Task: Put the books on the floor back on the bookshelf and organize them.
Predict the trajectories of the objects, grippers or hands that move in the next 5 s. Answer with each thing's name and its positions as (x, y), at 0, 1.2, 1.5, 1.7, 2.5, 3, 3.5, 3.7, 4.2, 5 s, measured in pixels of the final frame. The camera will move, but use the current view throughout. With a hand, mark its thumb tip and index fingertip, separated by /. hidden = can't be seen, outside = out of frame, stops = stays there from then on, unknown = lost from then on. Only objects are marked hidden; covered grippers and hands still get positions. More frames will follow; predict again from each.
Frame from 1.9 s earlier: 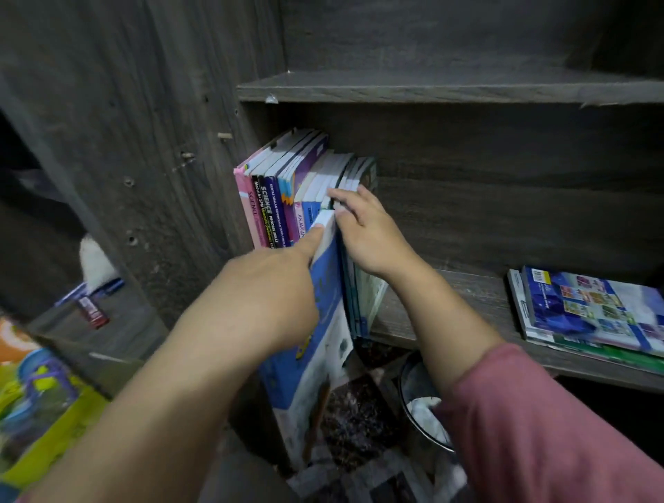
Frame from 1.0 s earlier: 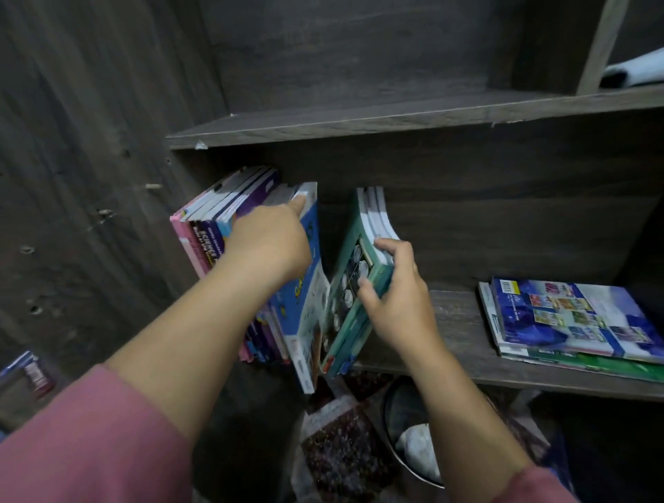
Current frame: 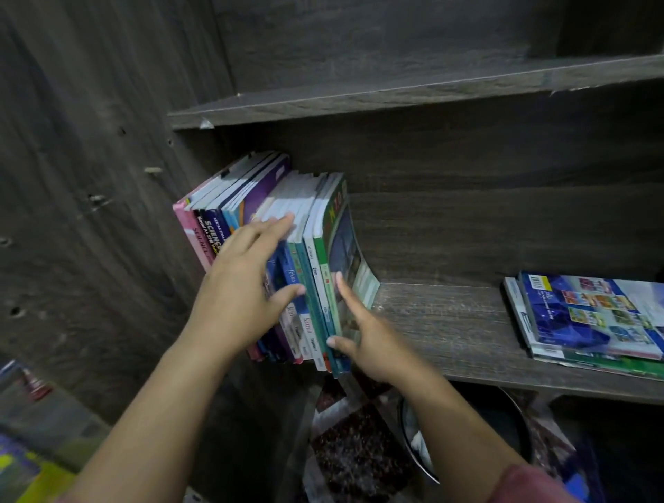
blue and white Fokus Kimia book: (297, 285) (297, 285) (297, 285) (302, 279) (326, 256) (340, 241) (347, 246) (334, 264) (307, 286) (307, 286)
pair of blue and white Fokus books: (278, 272) (278, 272) (278, 272) (278, 272) (278, 272) (320, 260) (328, 270) (320, 274) (298, 286) (298, 286)
bunch of green and teal workbooks: (334, 270) (342, 260) (342, 260) (342, 260) (342, 260) (361, 351) (368, 342) (359, 340) (333, 278) (336, 271)
teal Pendidikan Islam workbook: (309, 285) (310, 244) (317, 268) (308, 369) hidden hidden (299, 291) (299, 307) (265, 250) (265, 250)
left hand: (305, 288)/(289, 211) (322, 264)/(293, 282) (307, 292)/(288, 210) (277, 271)/(281, 199) (183, 289)/(213, 217) (220, 283)/(244, 203) (280, 233)/(280, 167) (292, 249)/(277, 189) (279, 271)/(264, 205) (316, 298)/(265, 213)
right hand: (323, 337)/(335, 266) (332, 346)/(342, 278) (321, 331)/(339, 266) (317, 300)/(335, 232) (264, 257)/(258, 220) (319, 249)/(332, 225) (320, 249)/(330, 221) (314, 262)/(329, 191) (329, 308)/(338, 232) (338, 332)/(342, 255)

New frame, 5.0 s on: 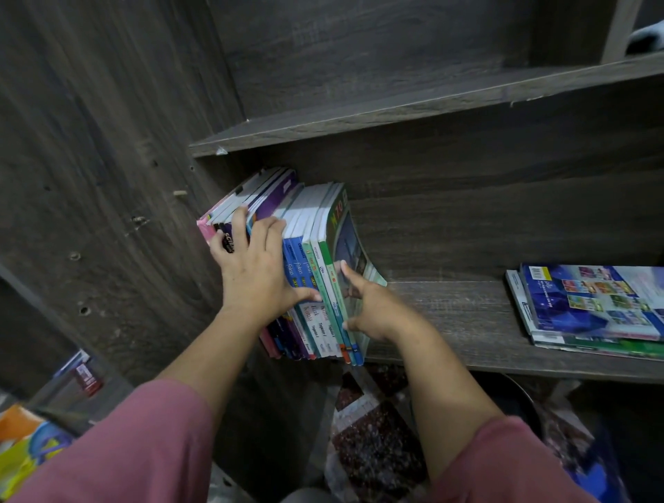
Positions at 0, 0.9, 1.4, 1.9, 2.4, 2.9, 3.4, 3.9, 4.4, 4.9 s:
blue and white Fokus Kimia book: (311, 280) (311, 280) (311, 280) (311, 280) (311, 280) (311, 280) (311, 280) (373, 251) (400, 261) (400, 264)
pair of blue and white Fokus books: (298, 275) (298, 275) (298, 275) (298, 275) (298, 275) (298, 275) (298, 275) (347, 269) (374, 266) (380, 263)
bunch of green and teal workbooks: (340, 270) (340, 270) (348, 267) (330, 283) (325, 328) (259, 333) (231, 360) (271, 320) (313, 280) (320, 276)
left hand: (323, 295)/(275, 223) (312, 283)/(292, 216) (325, 256)/(310, 254) (355, 314)/(298, 245) (325, 302)/(286, 223) (254, 281)/(230, 181) (222, 301)/(193, 205) (276, 261)/(255, 172) (314, 233)/(296, 167) (331, 277)/(312, 204)
right hand: (345, 326)/(345, 257) (359, 320)/(341, 256) (363, 320)/(342, 265) (340, 316)/(350, 260) (341, 323)/(343, 260) (316, 260)/(306, 216) (285, 255)/(289, 226) (363, 248)/(371, 220) (387, 244)/(401, 204) (371, 266)/(419, 192)

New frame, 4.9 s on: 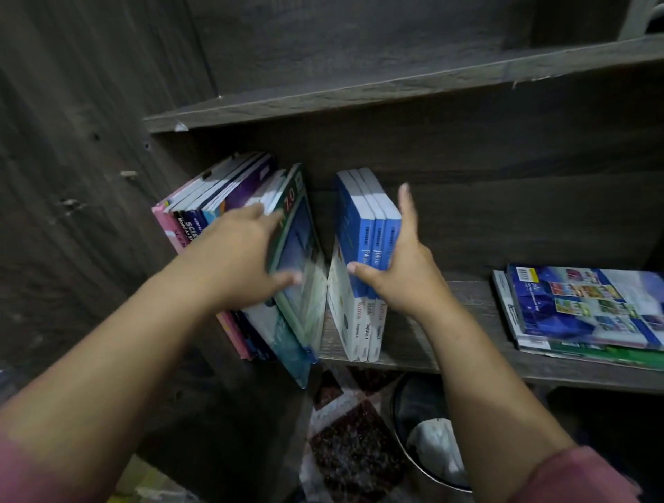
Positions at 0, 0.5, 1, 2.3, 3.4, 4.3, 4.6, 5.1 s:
blue and white Fokus Kimia book: (382, 264) (344, 269) (321, 263) stops
pair of blue and white Fokus books: (358, 264) (322, 270) (292, 270) stops
bunch of green and teal workbooks: (294, 275) (285, 281) (271, 277) stops
left hand: (305, 276)/(287, 193) (278, 306)/(269, 212) (263, 283)/(224, 209) (285, 295)/(234, 224) (300, 278)/(249, 225) outside outside outside
right hand: (351, 264)/(406, 184) (335, 334)/(352, 254) (309, 344)/(340, 269) (297, 365)/(337, 278) (361, 325)/(367, 273) outside outside outside

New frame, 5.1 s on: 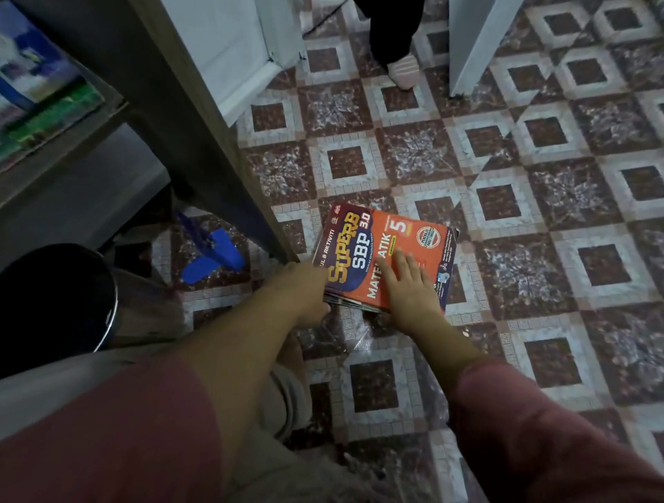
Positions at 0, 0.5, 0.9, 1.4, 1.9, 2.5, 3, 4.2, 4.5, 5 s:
orange Matematik workbook bundle: (384, 259) (387, 250) (386, 253) (9, 189) outside outside outside stops
black Hot Tips Sejarah book: hidden (350, 287) (350, 287) (350, 287) (350, 287) (350, 287) (350, 287) (382, 268) (384, 253) (383, 253)
left hand: (329, 301)/(325, 278) (320, 300)/(316, 273) (309, 273)/(319, 225) outside outside outside (103, 253)/(74, 201) (324, 280)/(319, 261) stops
right hand: (381, 317)/(382, 252) (391, 291)/(382, 258) (389, 262)/(363, 246) outside outside outside (170, 254)/(150, 205) (378, 306)/(366, 256) (383, 283)/(368, 258) (384, 280)/(372, 257)

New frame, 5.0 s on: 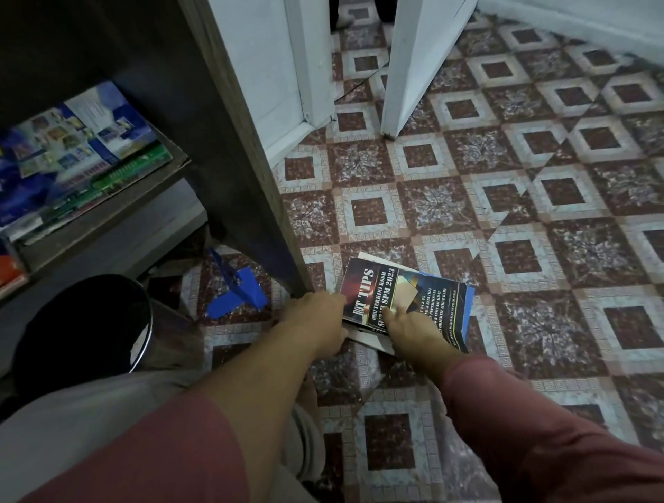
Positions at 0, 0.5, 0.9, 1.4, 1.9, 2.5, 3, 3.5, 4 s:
black Hot Tips Sejarah book: (403, 301) (353, 294) (69, 224) outside outside outside stops
blue and white Fokus Biologi book: (379, 344) (379, 344) (379, 344) (379, 344) (379, 344) (379, 344) (379, 344) (402, 309) (404, 302)
small white and yellow comic book: hidden (337, 321) (34, 291) hidden hidden hidden hidden hidden hidden
left hand: (347, 324)/(344, 303) (306, 295)/(313, 278) outside outside outside outside (332, 278)/(330, 273) (330, 327)/(324, 310) (330, 328)/(322, 319)
right hand: (402, 328)/(391, 304) (377, 299)/(362, 290) (61, 220)/(52, 196) outside outside outside (379, 300)/(381, 276) (387, 363)/(387, 305) (400, 337)/(385, 301)

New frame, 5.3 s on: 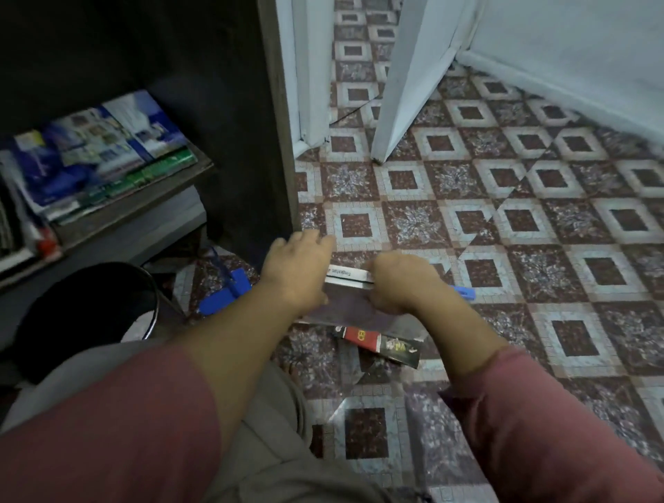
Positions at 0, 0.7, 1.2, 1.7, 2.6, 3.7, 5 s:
black Hot Tips Sejarah book: (8, 228) (8, 228) (8, 228) (8, 228) (8, 228) outside outside
blue and white Fokus Biologi book: (368, 278) outside (55, 135) (20, 130) outside outside outside
colorful purple cartoon book: (358, 311) outside outside outside stops
left hand: (329, 298)/(332, 240) outside (101, 205)/(52, 150) (0, 214)/outside outside unknown
right hand: (370, 285)/(368, 279) outside (137, 154)/(92, 127) (87, 163)/(62, 141) outside outside outside

